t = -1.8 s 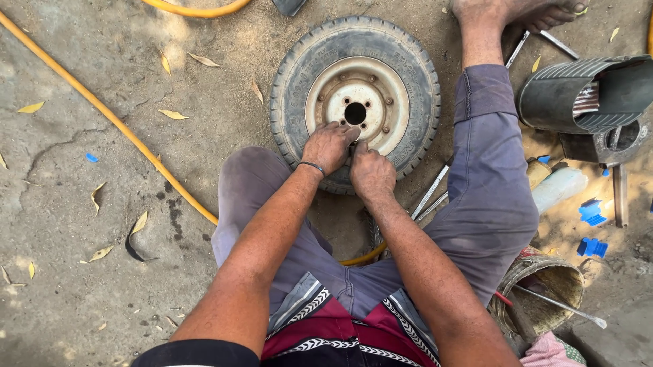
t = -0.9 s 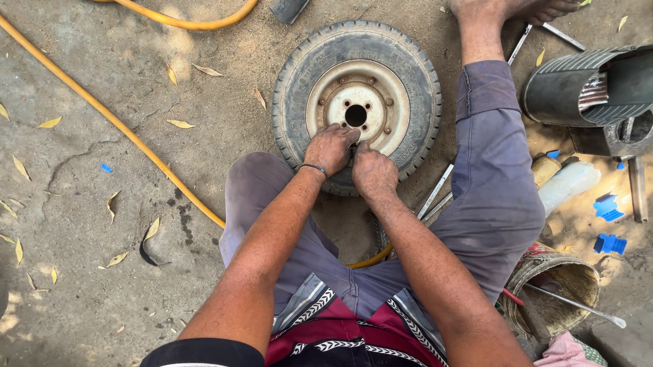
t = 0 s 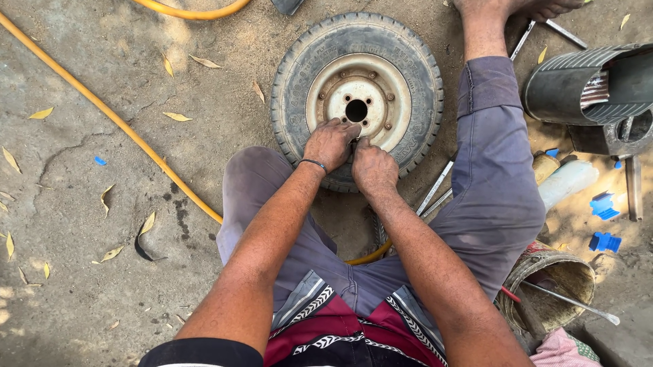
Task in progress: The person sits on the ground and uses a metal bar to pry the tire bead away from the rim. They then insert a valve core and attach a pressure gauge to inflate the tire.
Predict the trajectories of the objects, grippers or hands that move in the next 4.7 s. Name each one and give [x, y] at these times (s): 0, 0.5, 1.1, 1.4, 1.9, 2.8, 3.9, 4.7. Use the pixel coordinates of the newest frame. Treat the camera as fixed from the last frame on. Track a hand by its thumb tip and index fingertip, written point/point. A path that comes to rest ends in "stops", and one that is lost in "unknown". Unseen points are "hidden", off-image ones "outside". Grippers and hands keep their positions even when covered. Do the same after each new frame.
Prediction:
yellow air hose with nozzle: [380, 253] [379, 254] [378, 253] [379, 253] [392, 205] [410, 159] stops
pressure gauge with red hose: hidden hidden hidden hidden hidden hidden outside [294, 149]
left hand: [346, 139]/[355, 133] [346, 140]/[354, 134] [344, 140]/[352, 133] [345, 140]/[353, 133] [347, 145]/[352, 143] [345, 138]/[351, 131] [380, 137]/[373, 120] [243, 95]/[304, 92]
right hand: [364, 153]/[368, 150] [363, 153]/[367, 151] [361, 154]/[366, 150] [362, 154]/[367, 149] [360, 157]/[363, 154] [531, 222]/[547, 214] outside [480, 155]/[472, 150]

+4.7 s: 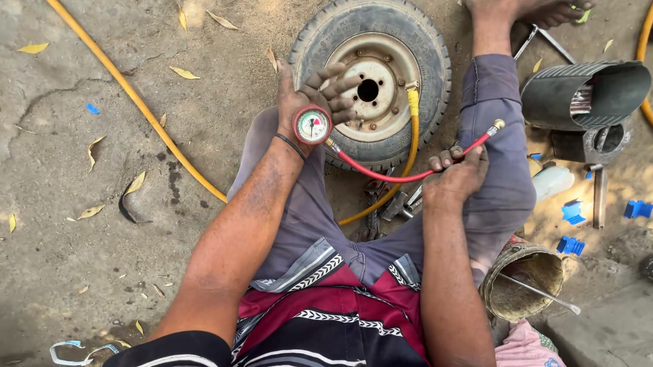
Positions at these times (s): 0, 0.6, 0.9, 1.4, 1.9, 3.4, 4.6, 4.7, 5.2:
yellow air hose with nozzle: [414, 138] [414, 138] [414, 138] [414, 138] [398, 107] [374, 229] stops
pressure gauge with red hose: [314, 126] [335, 118] [339, 121] [340, 117] [348, 136] stops
left hand: [275, 64]/[336, 69] [333, 91]/[345, 102] [331, 98]/[344, 105] [338, 95]/[348, 106] [352, 111]/[353, 118] stops
right hand: [486, 151]/[479, 145] [397, 106]/[393, 117] [363, 123]/[372, 126] [364, 126]/[371, 127] [394, 103]/[405, 89] [360, 128]/[366, 117] [355, 136]/[365, 119] stops

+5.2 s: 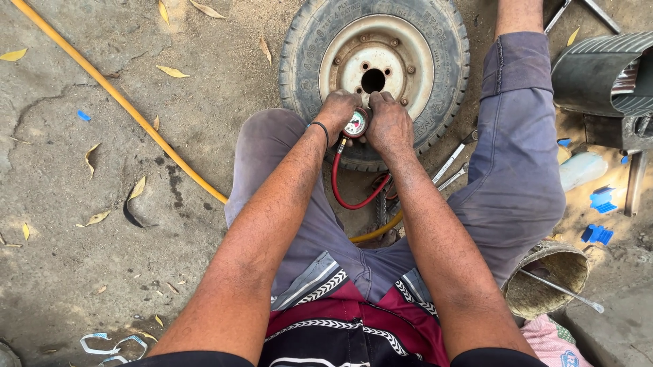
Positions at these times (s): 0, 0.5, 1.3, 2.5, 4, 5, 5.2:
yellow air hose with nozzle: [386, 227] [385, 227] [387, 227] [387, 228] [387, 227] [435, 122] [435, 122]
pressure gauge with red hose: [353, 124] [354, 125] [354, 124] [354, 125] [355, 125] [314, 92] [328, 126]
left hand: [358, 98]/[360, 102] [357, 98]/[360, 104] [359, 97]/[361, 102] [358, 97]/[362, 104] [360, 98]/[364, 105] [319, 62]/[335, 69] [324, 86]/[342, 93]
right hand: [362, 125]/[373, 104] [362, 127]/[372, 104] [362, 135]/[374, 106] [365, 126]/[372, 103] [363, 135]/[373, 105] [421, 144]/[424, 139] [439, 127]/[449, 114]

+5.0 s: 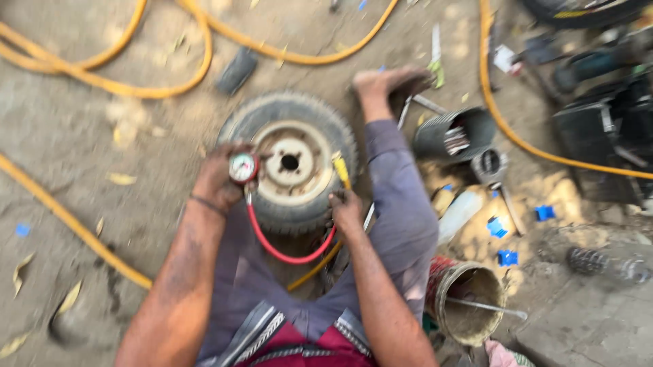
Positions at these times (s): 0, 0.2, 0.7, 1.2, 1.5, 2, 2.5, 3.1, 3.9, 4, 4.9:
yellow air hose with nozzle: [342, 173] [342, 173] [342, 173] [342, 173] [342, 173] [342, 173] [337, 134] [309, 151] [314, 152] [364, 172] [370, 177]
pressure gauge with red hose: [243, 168] [259, 193] [271, 180] [269, 177] [268, 181] [261, 175] [284, 171] [285, 172] [281, 174] [279, 164] [504, 239]
left hand: [241, 144]/[253, 147] [250, 164]/[264, 166] [265, 169]/[274, 172] [246, 156]/[267, 157] [224, 149]/[265, 151] [263, 151]/[272, 151] [288, 150]/[291, 155] [286, 148]/[286, 152] [288, 150]/[288, 152] [284, 144]/[285, 144] [296, 155]/[292, 149]
right hand: [334, 194]/[337, 192] [341, 178]/[346, 169] [292, 167]/[297, 165] [290, 180]/[294, 176] [288, 185]/[295, 179] [295, 205]/[300, 196] [330, 137]/[341, 126] [299, 157]/[298, 147] [297, 154]/[303, 146] [323, 148]/[333, 133] [518, 267]/[528, 260]

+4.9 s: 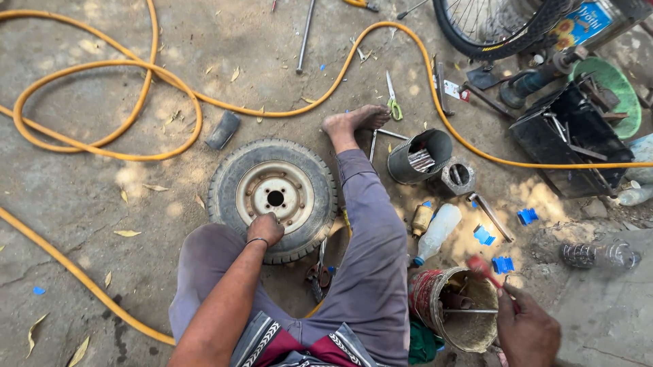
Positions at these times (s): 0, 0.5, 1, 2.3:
small tire on white rim: [273, 199] [273, 199] [268, 188] [239, 239]
pressure gauge with red hose: [482, 269] [433, 289] [433, 289] hidden
left hand: [278, 224]/[275, 221] [277, 227]/[273, 220] [282, 207]/[275, 195] [259, 230]/[275, 226]
right hand: [498, 294]/[507, 285] [373, 234]/[378, 233] [376, 230]/[380, 234] [282, 263]/[286, 208]

